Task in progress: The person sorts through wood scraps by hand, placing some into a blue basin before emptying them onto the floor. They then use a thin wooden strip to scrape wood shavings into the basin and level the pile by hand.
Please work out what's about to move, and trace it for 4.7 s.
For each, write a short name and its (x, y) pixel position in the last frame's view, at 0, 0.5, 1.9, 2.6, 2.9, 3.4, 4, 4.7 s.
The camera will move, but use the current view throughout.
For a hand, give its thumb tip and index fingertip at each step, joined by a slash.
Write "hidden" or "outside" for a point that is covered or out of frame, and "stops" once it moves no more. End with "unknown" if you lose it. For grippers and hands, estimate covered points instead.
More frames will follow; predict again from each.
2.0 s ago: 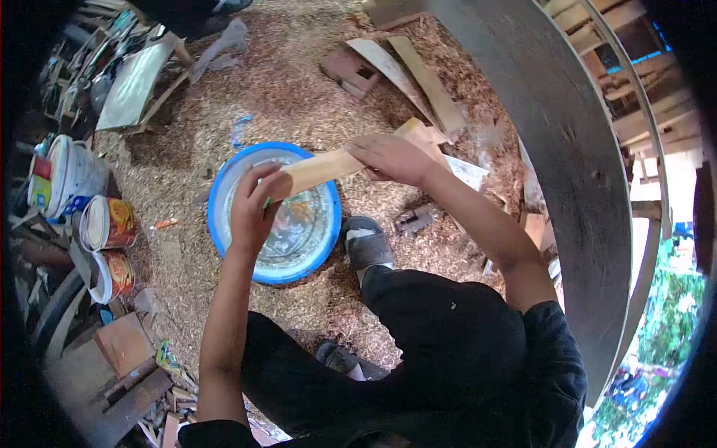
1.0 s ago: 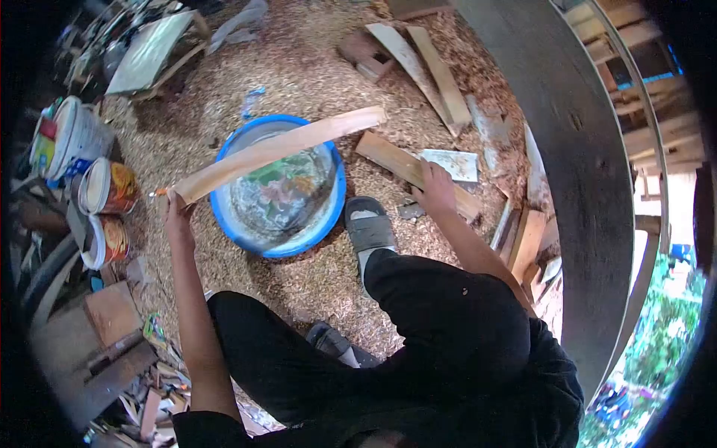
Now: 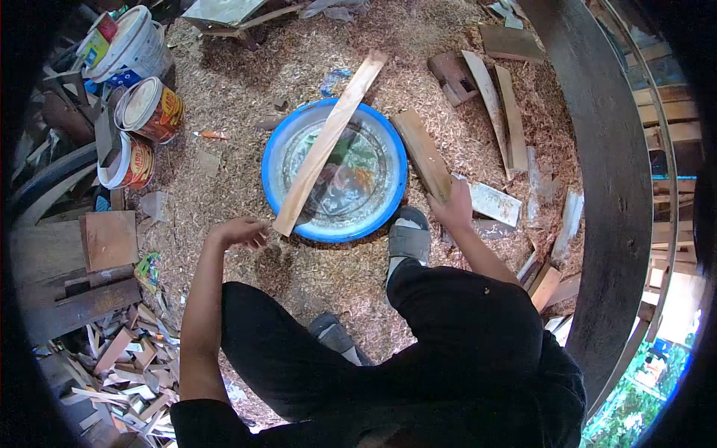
thick light-brown wooden beam: (426, 157) (313, 147) (205, 196) stops
short white board: (491, 203) (491, 203) (482, 200) (413, 188) (345, 200) (249, 214) (213, 228) (212, 227)
left hand: (267, 226)/(268, 235) (304, 158)/(311, 156) (243, 173)/(227, 175) (375, 197)/(387, 165) (301, 177)/(301, 180) (196, 221)/(191, 215) (196, 221)/(190, 214) (404, 171)/(411, 160)
right hand: (430, 197)/(450, 177) (346, 195)/(359, 161) (467, 211)/(479, 185) (437, 214)/(441, 181) (386, 203)/(382, 196) (292, 208)/(289, 197) (304, 200)/(302, 192) (475, 238)/(477, 223)

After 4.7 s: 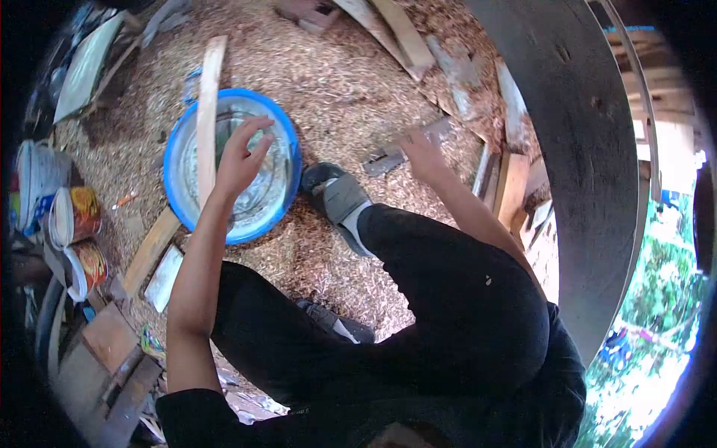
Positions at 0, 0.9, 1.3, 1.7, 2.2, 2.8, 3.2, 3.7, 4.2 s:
dark weathered plank: (403, 149) (281, 136) (199, 178) (163, 247) (176, 321) (182, 313) stops
flat tan plank: (403, 31) (403, 31) (403, 31) (403, 31) (403, 31) (403, 31) (403, 31) (403, 31) (390, 16)
left hand: (270, 137)/(272, 122) (248, 168)/(234, 139) (157, 195)/(164, 185) (124, 276)/(131, 268) (163, 353)/(169, 348) (143, 253)/(144, 247) (233, 137)/(235, 125) (282, 113)/(288, 105) (248, 116)/(254, 108)
right hand: (406, 159)/(401, 141) (322, 154)/(305, 112) (283, 181)/(260, 139) (239, 211)/(210, 189) (201, 297)/(180, 284) (223, 204)/(207, 192) (360, 128)/(363, 112) (413, 94)/(423, 74) (408, 76)/(413, 51)

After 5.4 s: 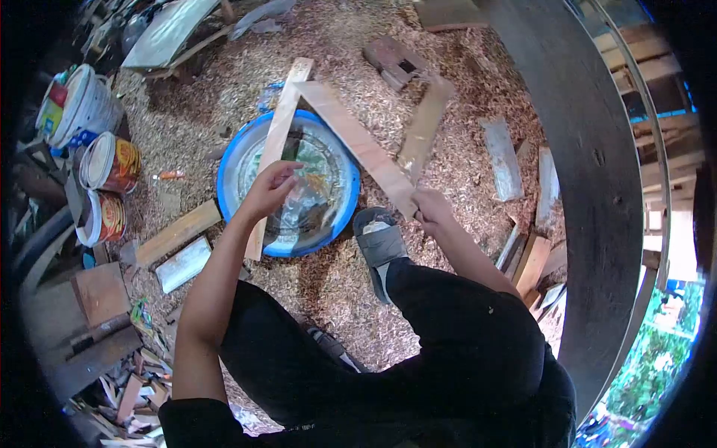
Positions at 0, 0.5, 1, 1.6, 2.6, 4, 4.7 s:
wide pale plywood piece: (361, 146) (290, 149) (200, 249) (223, 312) (245, 312) stops
flat tan plank: (425, 127) (425, 127) (425, 127) (425, 127) (425, 127) (426, 127) (420, 154)
left hand: (297, 179)/(301, 167) (242, 174)/(255, 166) (174, 275)/(177, 272) (199, 336)/(210, 335) (211, 317)/(198, 304) (363, 181)/(373, 176) (400, 196)/(407, 193)
right hand: (411, 197)/(408, 195) (351, 201)/(345, 188) (229, 245)/(219, 234) (232, 297)/(222, 293) (230, 293)/(211, 289) (396, 176)/(430, 157) (420, 212)/(447, 194)

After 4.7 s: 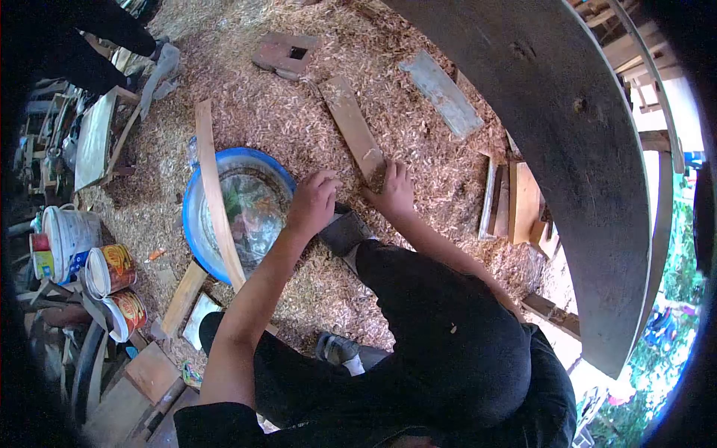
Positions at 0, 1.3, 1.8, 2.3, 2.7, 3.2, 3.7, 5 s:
flat tan plank: (354, 129) (237, 249) (156, 273) (168, 289) stops
wood block with square hole: (286, 54) (286, 54) (286, 54) (286, 54) (286, 54) (287, 53) (267, 89) (145, 246)
left hand: (332, 191)/(338, 185) (204, 293)/(186, 274) (146, 324)/(132, 315) (195, 287)/(187, 276) (220, 220)/(216, 207) (229, 187)/(225, 175) (204, 221)/(200, 211) (183, 292)/(173, 285)
right hand: (371, 192)/(392, 161) (253, 257)/(221, 243) (152, 281)/(133, 282) (224, 179)/(218, 165) (274, 115)/(272, 98) (289, 79)/(294, 57) (275, 119)/(283, 92) (183, 234)/(170, 218)

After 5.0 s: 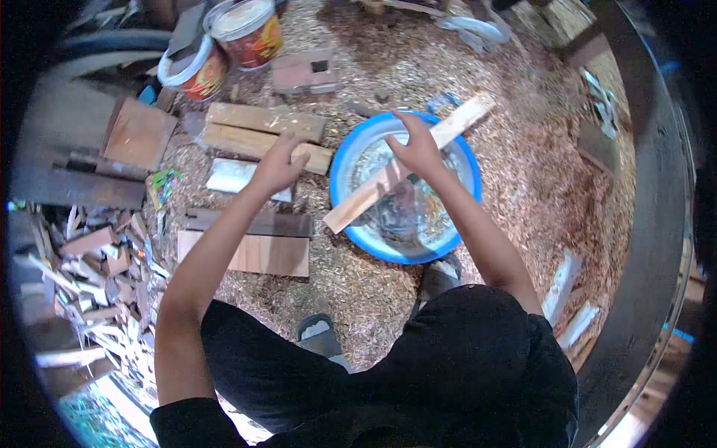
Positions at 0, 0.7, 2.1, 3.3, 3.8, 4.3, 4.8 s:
long thin wooden strip: (398, 170) (398, 170) (437, 158) (544, 231) (513, 217) (518, 259) (533, 227)
left hand: (304, 156)/(302, 137) (474, 235)/(485, 227) (468, 180)/(467, 171) (387, 169)/(383, 162) (343, 177)/(325, 159) (340, 200)/(323, 188) (339, 198)/(326, 196)
right hand: (386, 137)/(394, 112) (507, 267)/(515, 259) (460, 222)/(465, 211) (536, 259)/(544, 256) (518, 245)/(525, 241) (512, 284)/(529, 275) (529, 245)/(546, 237)

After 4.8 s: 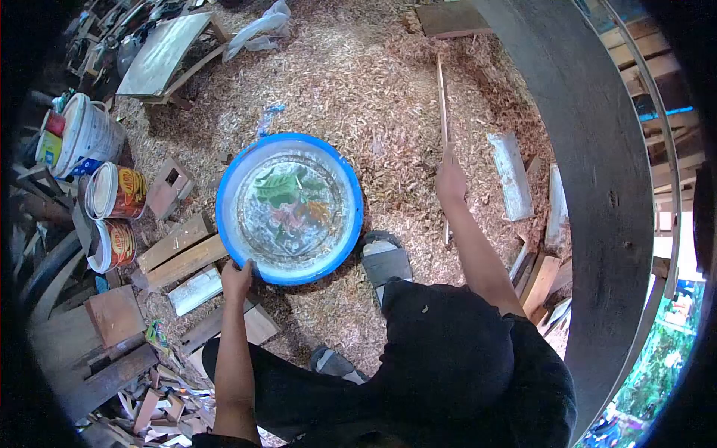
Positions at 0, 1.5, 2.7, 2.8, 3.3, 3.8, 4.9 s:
long thin wooden strip: (445, 140) (426, 135) (426, 146) (443, 150) (476, 183) (476, 125) (506, 214)
blue basin: (289, 208) (274, 198) (274, 198) (274, 196) (283, 196) stops
left hand: (250, 261)/(244, 265) (206, 226)/(199, 217) (222, 229)/(205, 218) (222, 229)/(203, 219) (237, 226)/(213, 222) (247, 227)/(224, 213) (281, 219)/(268, 196)
right hand: (441, 165)/(452, 144) (428, 146)/(428, 124) (434, 169)/(431, 146) (444, 182)/(447, 159) (468, 210)/(481, 188) (470, 147)/(480, 128) (502, 220)/(519, 202)

